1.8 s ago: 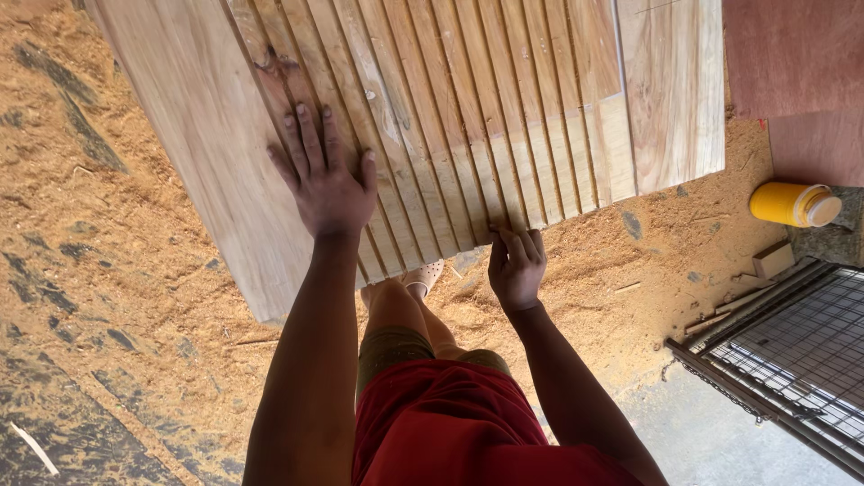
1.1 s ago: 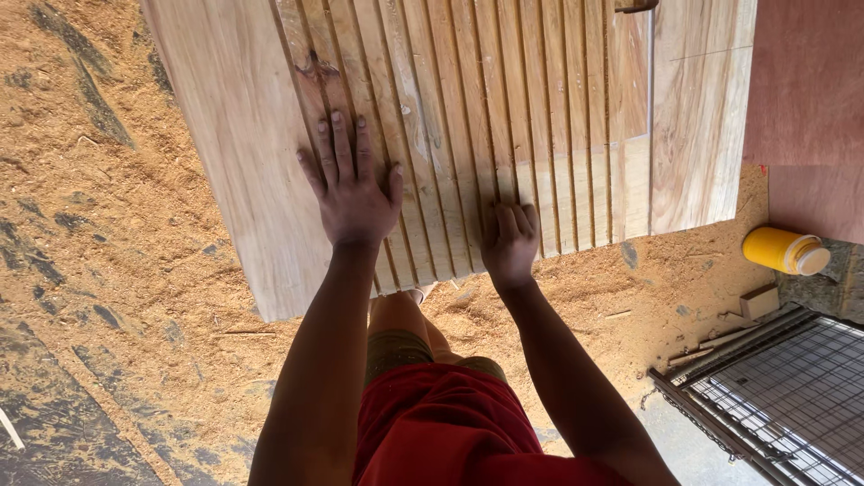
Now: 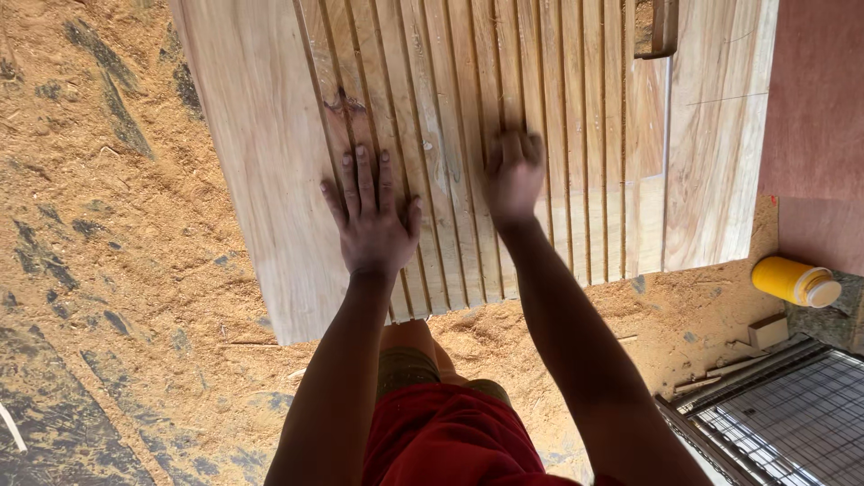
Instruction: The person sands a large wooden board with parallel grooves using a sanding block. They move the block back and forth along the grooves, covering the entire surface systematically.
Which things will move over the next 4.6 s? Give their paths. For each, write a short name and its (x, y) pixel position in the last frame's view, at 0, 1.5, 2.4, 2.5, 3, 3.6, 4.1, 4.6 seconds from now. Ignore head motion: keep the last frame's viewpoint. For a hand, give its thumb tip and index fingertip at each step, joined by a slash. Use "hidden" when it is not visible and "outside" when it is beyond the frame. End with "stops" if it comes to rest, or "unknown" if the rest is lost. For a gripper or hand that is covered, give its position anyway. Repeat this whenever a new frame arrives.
small dark reddish-brown sanding block: hidden hidden hidden hidden hidden (512, 125) (512, 101) (518, 106)
left hand: (416, 197)/(383, 151) (417, 197)/(386, 151) (416, 199)/(384, 154) (416, 199)/(383, 154) (417, 201)/(384, 156) (417, 199)/(384, 155) (420, 199)/(389, 154) (455, 174)/(437, 144)
right hand: (505, 136)/(496, 142) (502, 134)/(495, 143) (520, 220)/(517, 227) (518, 171)/(513, 175) (516, 163)/(514, 170) (518, 141)/(518, 145) (518, 110)/(517, 112) (590, 120)/(602, 115)

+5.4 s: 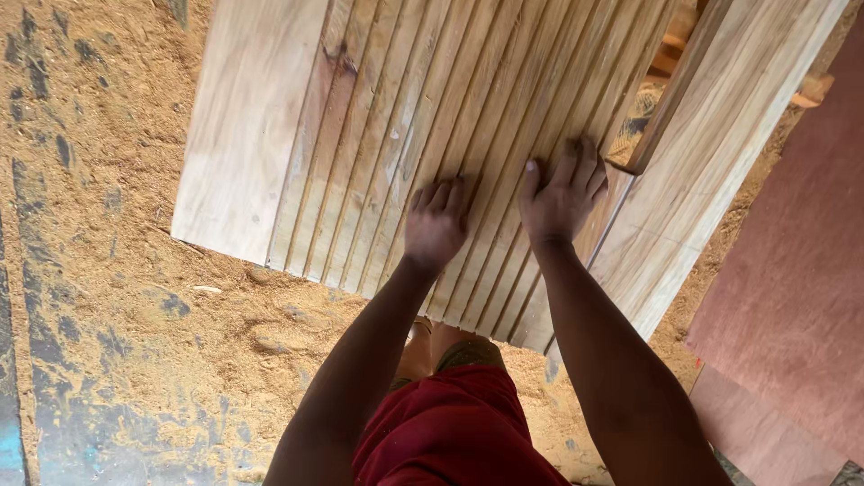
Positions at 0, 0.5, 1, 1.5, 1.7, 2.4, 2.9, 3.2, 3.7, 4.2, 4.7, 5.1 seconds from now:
small dark reddish-brown sanding block: (463, 193) (440, 223) (440, 214) (438, 235) (449, 198) hidden hidden hidden hidden (453, 197) (448, 210) (432, 266)
left hand: (459, 213)/(457, 182) (437, 245)/(440, 223) (438, 229)/(437, 220) (430, 236)/(432, 238) (443, 209)/(443, 205) (454, 171)/(450, 150) (448, 192)/(446, 182) (444, 206)/(442, 204) (424, 279)/(425, 282) (449, 227)/(453, 208) (445, 237)/(452, 215) (427, 281)/(431, 275)
right hand: (532, 164)/(569, 140) (527, 158)/(564, 137) (528, 152)/(568, 130) (529, 153)/(567, 129) (530, 155)/(569, 130) (529, 151)/(570, 125) (528, 149)/(569, 122) (531, 150)/(570, 124) stops

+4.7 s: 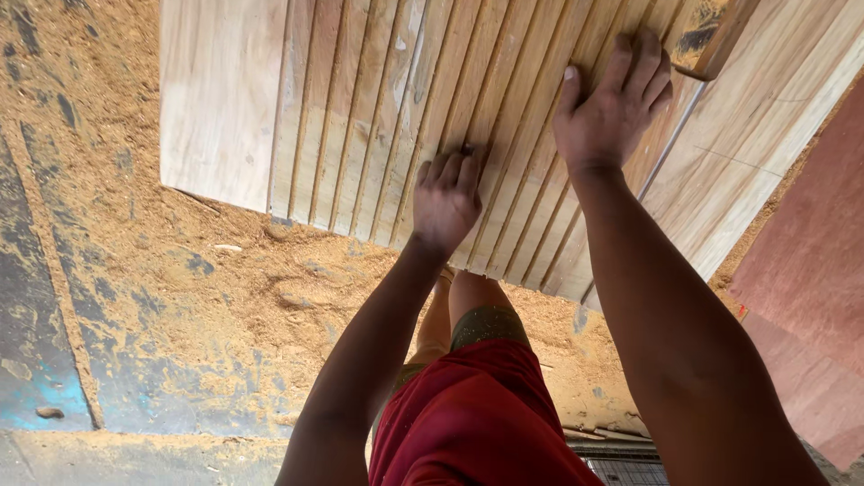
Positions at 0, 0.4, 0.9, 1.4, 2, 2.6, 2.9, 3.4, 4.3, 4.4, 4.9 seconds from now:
small dark reddish-brown sanding block: (467, 150) (450, 219) hidden hidden hidden (463, 219) hidden hidden hidden hidden (477, 179)
left hand: (464, 185)/(473, 158) (444, 237)/(448, 230) (459, 177)/(455, 178) (448, 185)/(450, 188) (445, 269)/(446, 276) (458, 227)/(462, 233) (497, 106)/(501, 80) (521, 57)/(520, 26) (464, 223)/(467, 229) (465, 198)/(471, 201) (465, 193)/(468, 197)

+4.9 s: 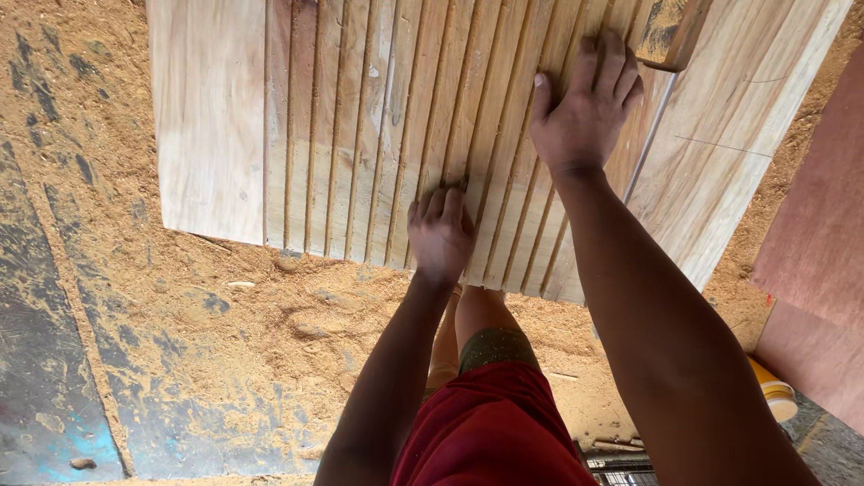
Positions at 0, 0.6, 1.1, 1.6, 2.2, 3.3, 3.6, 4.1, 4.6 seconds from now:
small dark reddish-brown sanding block: (463, 184) (456, 214) (457, 197) (457, 221) (448, 242) (460, 184) (460, 205) (464, 177) (470, 215)
left hand: (454, 199)/(457, 203) (454, 246)/(447, 216) (483, 258)/(452, 211) (494, 263)/(454, 215) (446, 287)/(443, 252) (462, 203)/(460, 188) (465, 226)/(466, 215) (485, 228)/(464, 188) (467, 271)/(460, 236)

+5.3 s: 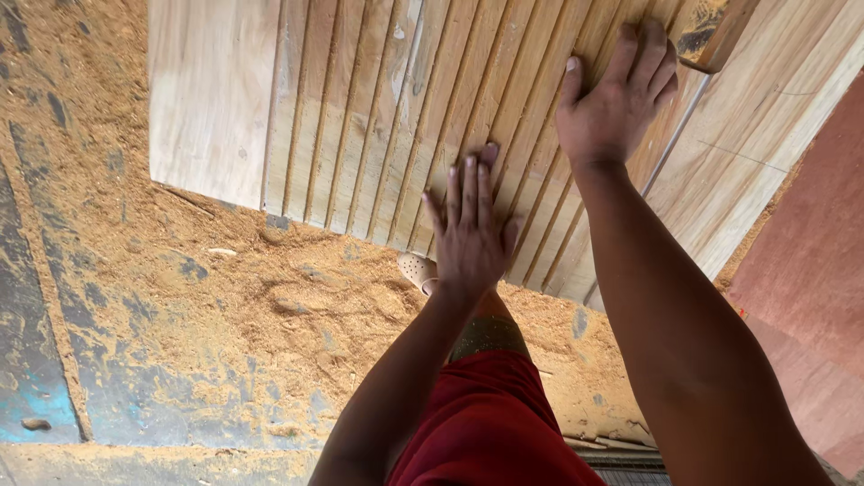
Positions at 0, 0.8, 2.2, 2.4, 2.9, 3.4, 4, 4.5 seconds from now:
small dark reddish-brown sanding block: (489, 154) (473, 189) (461, 224) (463, 230) (464, 219) (467, 227) hidden hidden
left hand: (515, 214)/(478, 165) (468, 231)/(463, 197) (451, 250)/(450, 235) (455, 250)/(454, 232) (461, 244)/(464, 229) (464, 233)/(468, 214) (465, 220)/(467, 201) (450, 224)/(457, 216)
right hand: (578, 66)/(627, 21) (577, 66)/(626, 23) (581, 57)/(635, 13) (573, 74)/(633, 30) (510, 228)/(553, 187) (509, 223)/(554, 181) (510, 226)/(555, 184) (512, 230)/(556, 188)

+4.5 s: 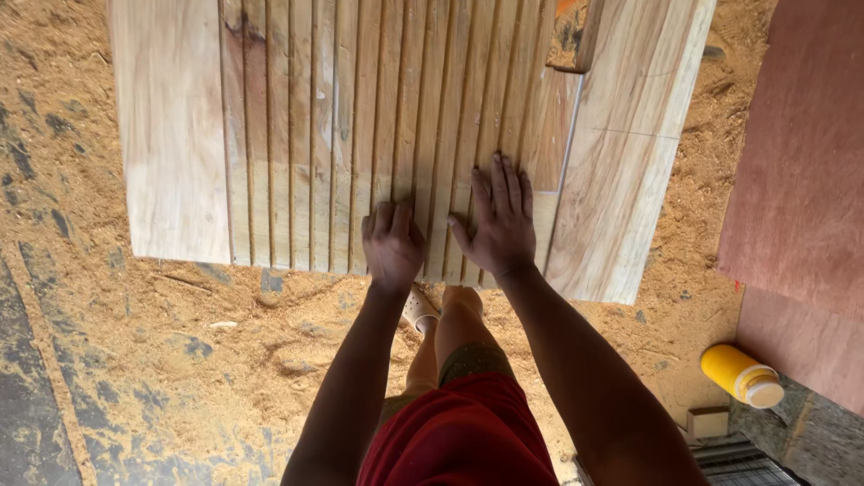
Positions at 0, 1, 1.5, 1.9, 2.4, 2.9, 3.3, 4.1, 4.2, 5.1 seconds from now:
left hand: (404, 230)/(408, 222) (410, 217)/(408, 216) (408, 230)/(407, 228) (419, 180)/(421, 179) (415, 189)/(412, 178) (427, 228)/(422, 210) (435, 214)/(425, 197) (431, 269)/(432, 273) (435, 251)/(437, 258) (433, 244)/(434, 249)
right hand: (454, 221)/(479, 176) (456, 217)/(480, 168) (452, 215)/(479, 169) (453, 216)/(480, 170) (452, 215)/(478, 171) (456, 207)/(476, 163) (460, 198)/(477, 155) (463, 210)/(487, 166) stops

